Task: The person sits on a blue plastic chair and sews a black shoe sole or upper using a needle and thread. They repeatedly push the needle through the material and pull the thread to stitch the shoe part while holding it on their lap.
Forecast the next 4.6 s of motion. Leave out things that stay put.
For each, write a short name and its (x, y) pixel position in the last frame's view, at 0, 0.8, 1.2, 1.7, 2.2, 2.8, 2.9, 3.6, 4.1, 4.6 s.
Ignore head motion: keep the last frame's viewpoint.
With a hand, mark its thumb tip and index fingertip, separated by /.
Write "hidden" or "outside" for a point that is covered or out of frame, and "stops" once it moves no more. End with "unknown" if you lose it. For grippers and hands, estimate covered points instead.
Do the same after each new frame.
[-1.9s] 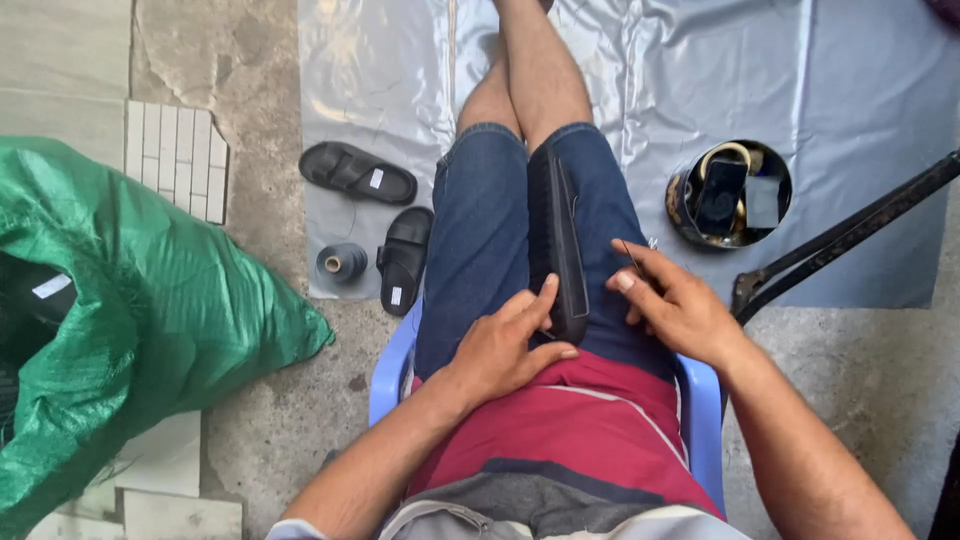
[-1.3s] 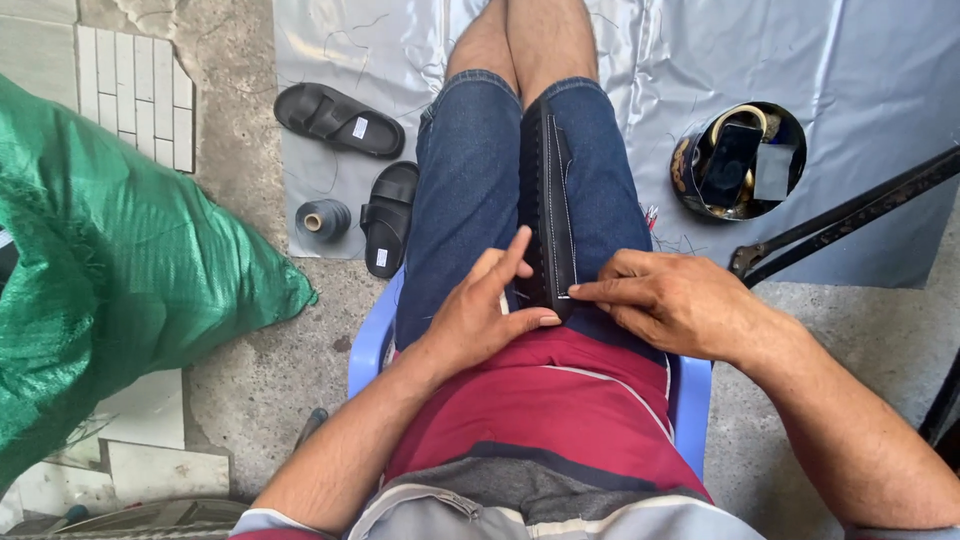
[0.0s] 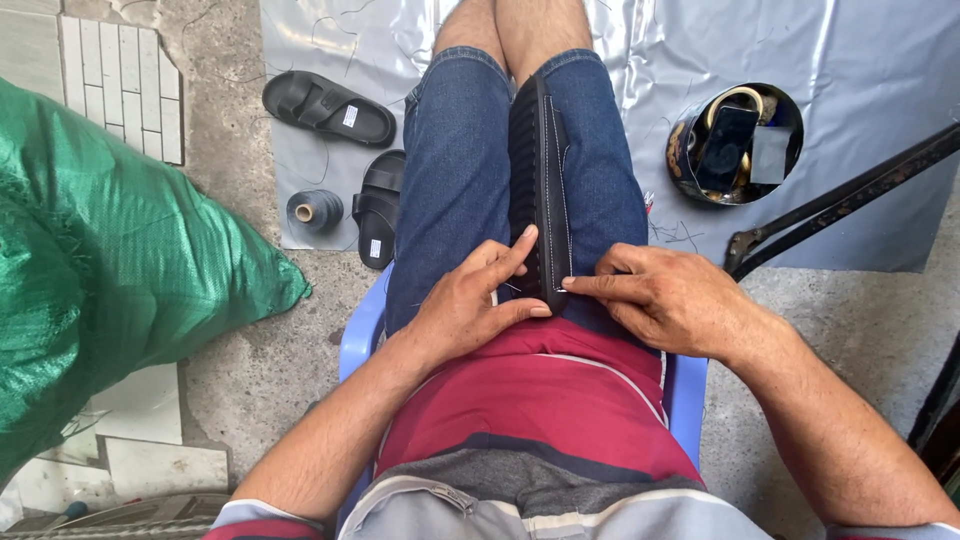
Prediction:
sewing awl needle: (574, 291) (575, 286) (563, 288) (559, 286) (524, 293) (530, 285) (548, 290) (543, 288) (554, 286) (766, 197)
length of grey thread: (513, 288) (526, 281) (517, 281) (524, 279) (523, 274) (522, 267) (522, 265) (523, 299) (531, 293) (505, 285)
left hand: (541, 311)/(532, 229) (555, 307)/(542, 229) (543, 308)/(534, 228) (548, 309)/(534, 225) (549, 336)/(517, 226) (549, 322)/(508, 213) (516, 277)/(521, 246) (520, 331)/(527, 314) (523, 313)/(528, 279) (397, 288)/(417, 259)
right hand: (603, 297)/(569, 289) (595, 294)/(574, 286) (578, 295)/(561, 290) (566, 290)/(566, 283) (503, 318)/(499, 285) (523, 286)/(522, 282) (539, 263)/(535, 259) (553, 279)/(546, 270) (571, 304)/(558, 288) (801, 227)/(775, 185)

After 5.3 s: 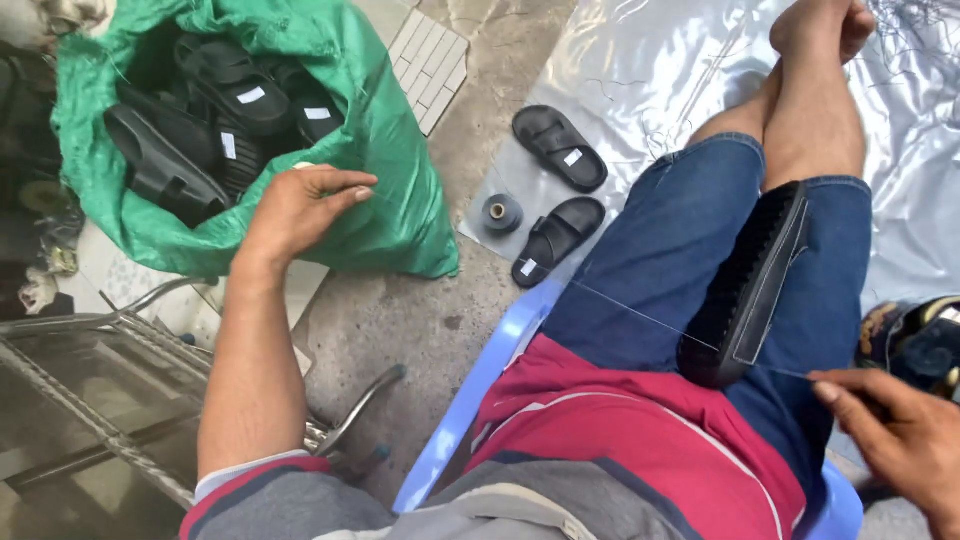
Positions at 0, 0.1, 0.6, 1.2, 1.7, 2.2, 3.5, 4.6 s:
black sandal with white stitching: (746, 285) (746, 285) (746, 285) (746, 285) (746, 285) (746, 285) (746, 285) (765, 269)
sewing awl needle: (810, 376) (837, 374) outside outside hidden hidden outside (767, 354)
length of grey thread: (660, 321) (656, 321) (824, 375) outside (943, 105) hidden (875, 105) hidden
left hand: (368, 195)/(373, 181) (370, 201)/(377, 187) (426, 164)/(433, 159) (424, 87)/(428, 87) outside (400, 195)/(394, 187) (598, 355)/(601, 363) (727, 376)/(745, 286)
right hand: (825, 391)/(815, 378) (859, 380)/(851, 370) outside outside unknown

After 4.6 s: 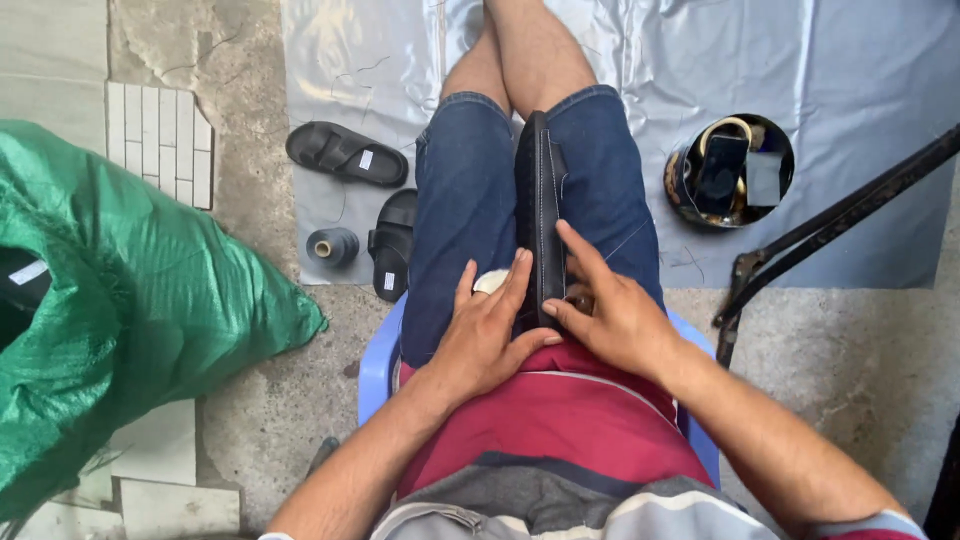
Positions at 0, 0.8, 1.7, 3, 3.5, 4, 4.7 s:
sewing awl needle: (574, 295) (599, 296) (569, 274) (566, 294) stops
left hand: (555, 331)/(528, 248) (499, 302)/(491, 217) (523, 300)/(529, 250) (548, 314)/(545, 254) (557, 314)/(551, 251) (558, 315)/(552, 252) (532, 331)/(541, 323)
right hand: (556, 306)/(566, 218) (584, 314)/(580, 299) (567, 290)/(551, 258) (593, 311)/(560, 291) (584, 300)/(569, 293) (571, 297)/(569, 288) (580, 306)/(570, 297)

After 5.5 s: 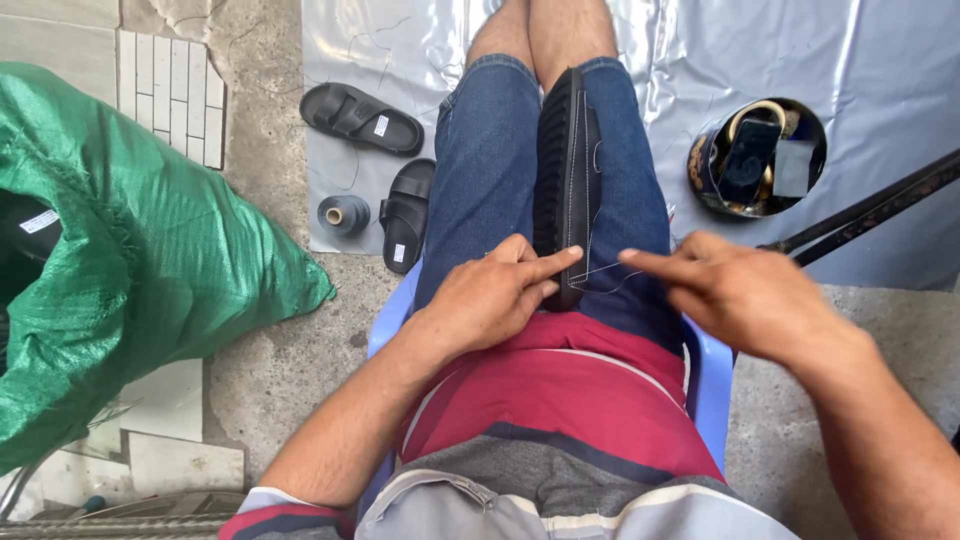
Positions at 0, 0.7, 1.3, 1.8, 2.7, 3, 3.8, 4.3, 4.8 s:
sewing awl needle: (629, 268) (592, 286) (606, 283) (603, 277) (599, 264) (602, 258) (620, 282) (585, 262) (581, 267)
length of grey thread: (600, 276) (580, 284) (584, 288) (596, 285) (579, 304) (548, 284) (571, 279) (485, 274) (437, 259)
left hand: (550, 288)/(578, 250) (560, 295)/(567, 284) (553, 305)/(558, 301) (556, 304)/(562, 301) (550, 305)/(560, 292) (525, 316)/(533, 314) (542, 288)/(556, 264) (423, 232)/(405, 216) (558, 293)/(562, 218)
right hand: (668, 299)/(619, 259) (583, 294)/(585, 295) (654, 290)/(646, 292) (618, 294)/(606, 261) (576, 261)/(576, 254) (576, 262)/(578, 253) (595, 283)/(592, 276) (615, 276)/(589, 255) (618, 280)/(582, 266)

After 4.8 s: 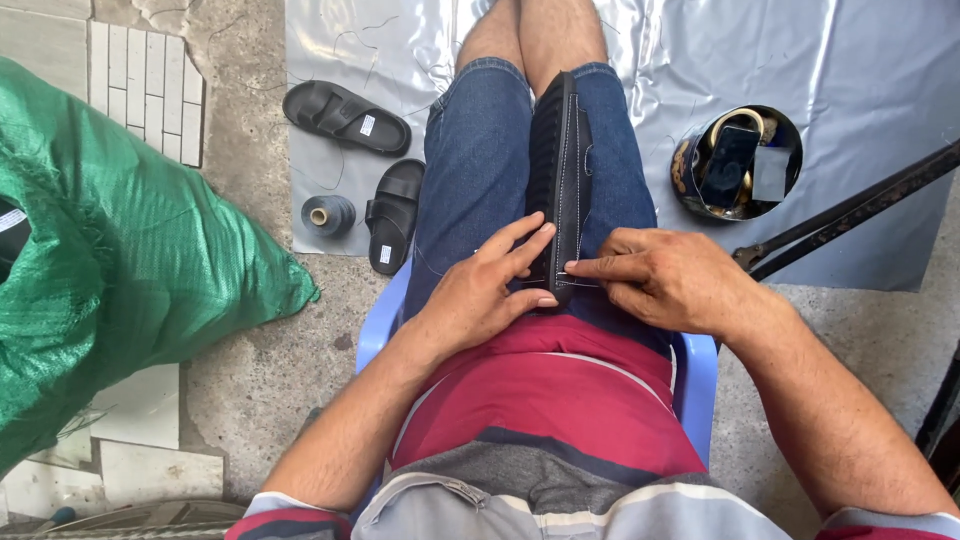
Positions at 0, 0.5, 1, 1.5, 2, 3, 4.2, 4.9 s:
sewing awl needle: (571, 273) (575, 275) (576, 276) (581, 274) (580, 271) (590, 274) (607, 284) (621, 271)
length of grey thread: (427, 264) (427, 264) (427, 264) (427, 264) (528, 285) (580, 281) (570, 286) (586, 287)
left hand: (549, 299)/(553, 225) (556, 299)/(557, 228) (565, 303)/(565, 232) (574, 299)/(573, 229) (506, 301)/(509, 295) (534, 285)/(578, 260) (552, 305)/(560, 300) (550, 307)/(558, 301)
right hand: (608, 286)/(573, 272) (611, 294)/(574, 276) (601, 292)/(578, 274) (588, 278)/(580, 270) (594, 285)/(582, 272) (636, 300)/(601, 266) (574, 297)/(573, 297) (613, 277)/(605, 246)

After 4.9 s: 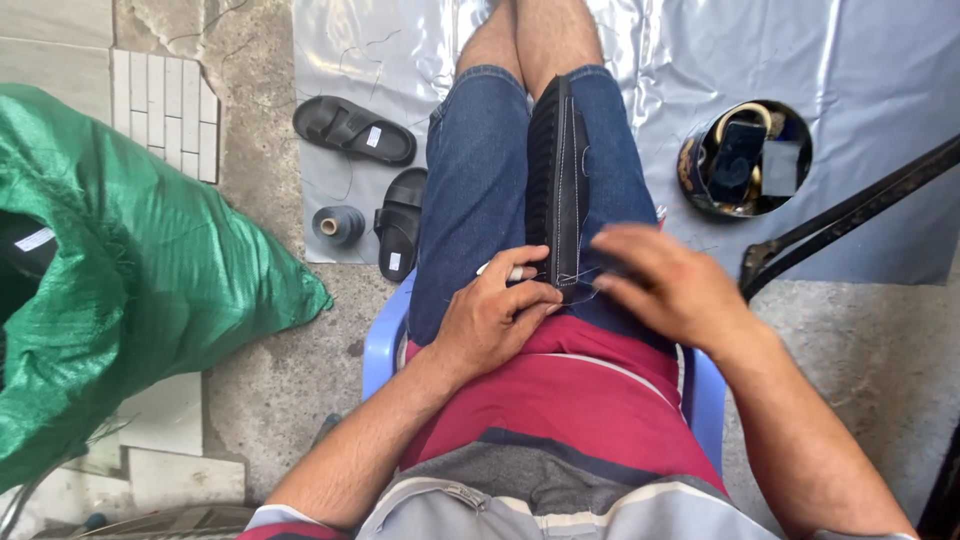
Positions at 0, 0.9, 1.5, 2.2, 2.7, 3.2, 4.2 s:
sewing awl needle: (619, 270) (600, 259) (618, 277) (569, 264) (569, 266) (573, 267) (576, 289)
length of grey thread: (581, 287) (544, 280) (522, 276) (436, 263) stops
left hand: (549, 307)/(556, 301) (547, 337)/(554, 275) (480, 271)/(493, 273) (550, 294)/(548, 221) (549, 295)/(547, 223) (559, 290)/(557, 222) (563, 322)/(563, 249)
right hand: (612, 276)/(602, 246) (574, 252)/(561, 239) (602, 281)/(588, 258) (603, 274)/(573, 262) (610, 281)/(572, 265) (609, 286)/(573, 267) (587, 301)/(578, 293)

